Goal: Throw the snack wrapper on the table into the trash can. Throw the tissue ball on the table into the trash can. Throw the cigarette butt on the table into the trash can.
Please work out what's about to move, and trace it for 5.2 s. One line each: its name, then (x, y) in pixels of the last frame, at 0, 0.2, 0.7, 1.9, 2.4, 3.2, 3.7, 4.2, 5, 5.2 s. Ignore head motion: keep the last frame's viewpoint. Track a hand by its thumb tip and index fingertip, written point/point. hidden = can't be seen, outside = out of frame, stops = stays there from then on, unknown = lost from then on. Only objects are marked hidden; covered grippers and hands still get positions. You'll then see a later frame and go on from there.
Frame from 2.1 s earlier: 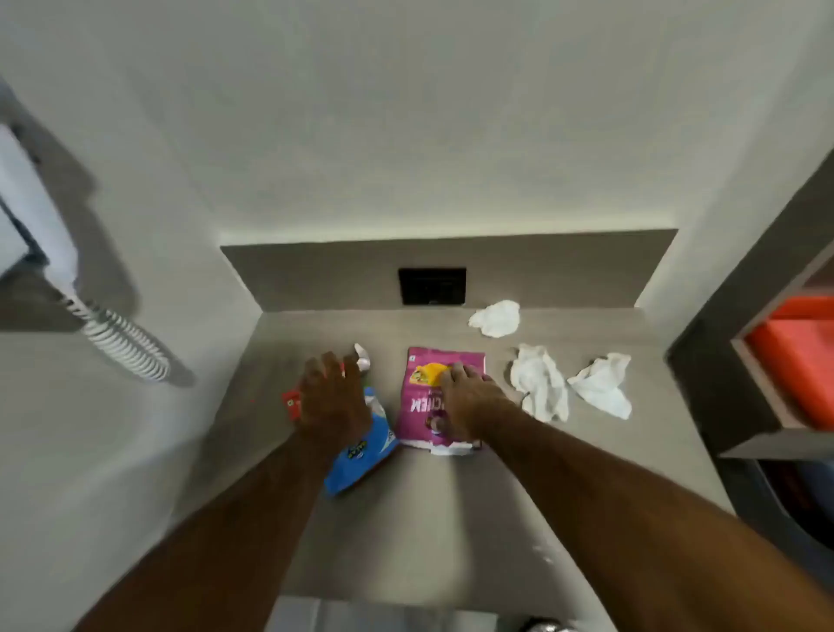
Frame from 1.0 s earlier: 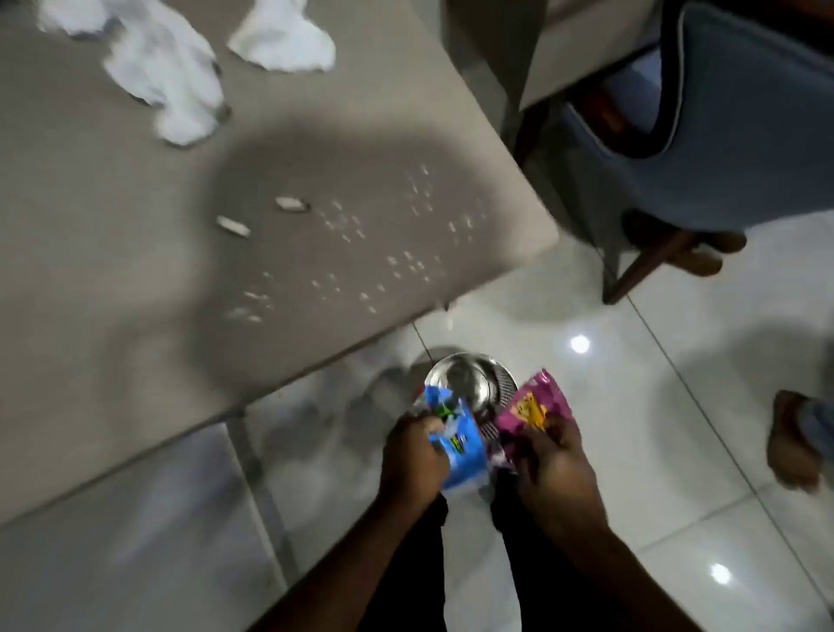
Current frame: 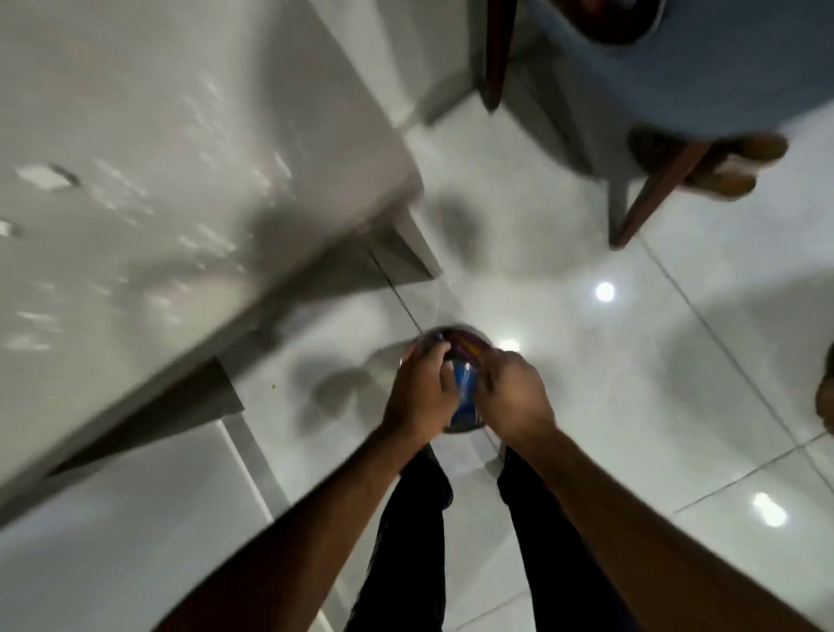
crumpled white tissue: outside outside outside (498, 419) (452, 376) (445, 360) (442, 352) stops
crumpled white tissue: outside outside outside (565, 342) (474, 389) (478, 376) (479, 369) stops
cigarette butt: (5, 228) (5, 228) (5, 228) (5, 228) (5, 228) (5, 228) outside (11, 192) hidden hidden
left hand: (442, 366)/(446, 345) (429, 364)/(428, 327) outside (394, 454)/(438, 418) (452, 390)/(448, 380) (472, 374)/(491, 354) outside outside (435, 389)/(435, 392) (442, 381)/(442, 376)
right hand: (479, 368)/(473, 359) (532, 328)/(524, 302) outside (537, 354)/(548, 344) (483, 397)/(482, 395) (523, 374)/(513, 370) outside outside/(29, 179) (490, 404)/(486, 406) (494, 400)/(489, 391)

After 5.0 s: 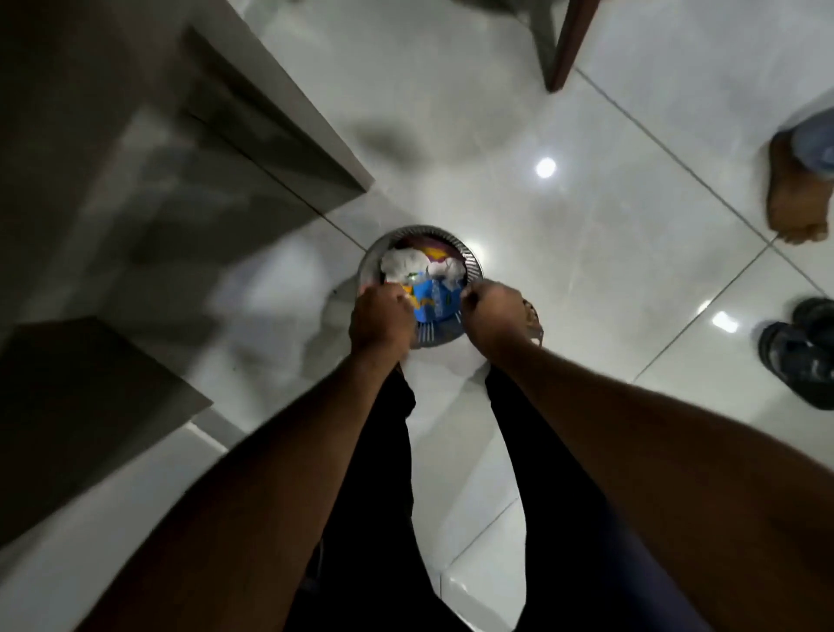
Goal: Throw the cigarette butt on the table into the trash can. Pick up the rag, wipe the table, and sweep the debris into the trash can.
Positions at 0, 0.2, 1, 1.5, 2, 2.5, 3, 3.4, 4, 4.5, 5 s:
round metal trash can: (421, 285) (421, 285) (421, 285) (421, 285) (421, 285) (421, 285) (422, 285) (450, 266) (270, 428) (90, 496) (41, 570)
coral-pink rag: hidden hidden hidden hidden hidden (569, 273) (490, 287) (539, 284) outside outside hidden
left hand: (403, 300)/(405, 304) (408, 289)/(406, 283) unknown
right hand: (470, 296)/(466, 299) (474, 290)/(465, 283) unknown

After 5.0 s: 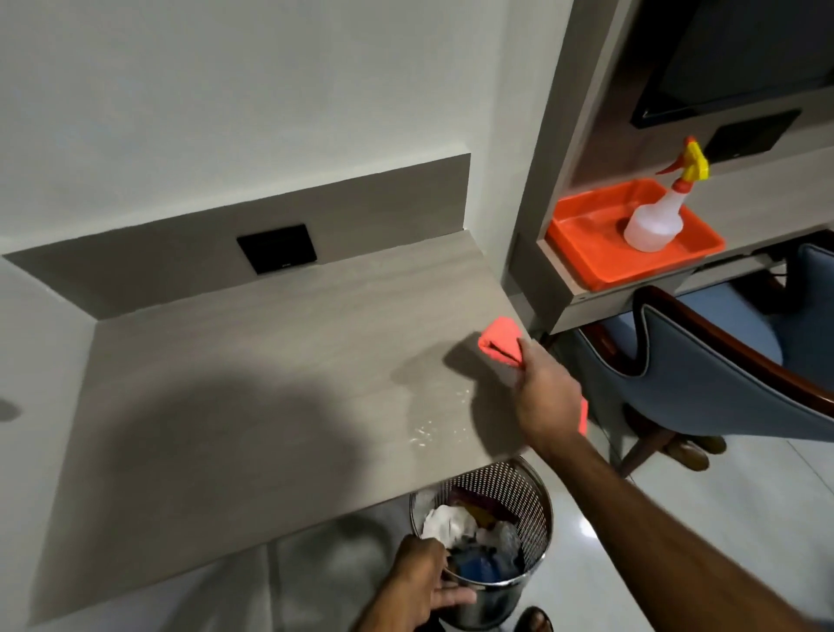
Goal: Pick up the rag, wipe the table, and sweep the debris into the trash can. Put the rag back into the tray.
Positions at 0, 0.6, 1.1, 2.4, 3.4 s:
round metal trash can: (481, 534) (465, 569) (513, 557) (588, 561) hidden
coral-pink rag: (524, 365) (491, 494) (560, 563) (644, 500) (652, 235)
left hand: (449, 547)/(457, 548) (416, 583)/(442, 569) (490, 564)/(501, 567) (637, 497)/(620, 488) (620, 197)/(639, 174)
right hand: (521, 375)/(519, 344) (474, 534)/(460, 530) (545, 591)/(535, 552) (632, 531)/(638, 496) (661, 257)/(680, 249)

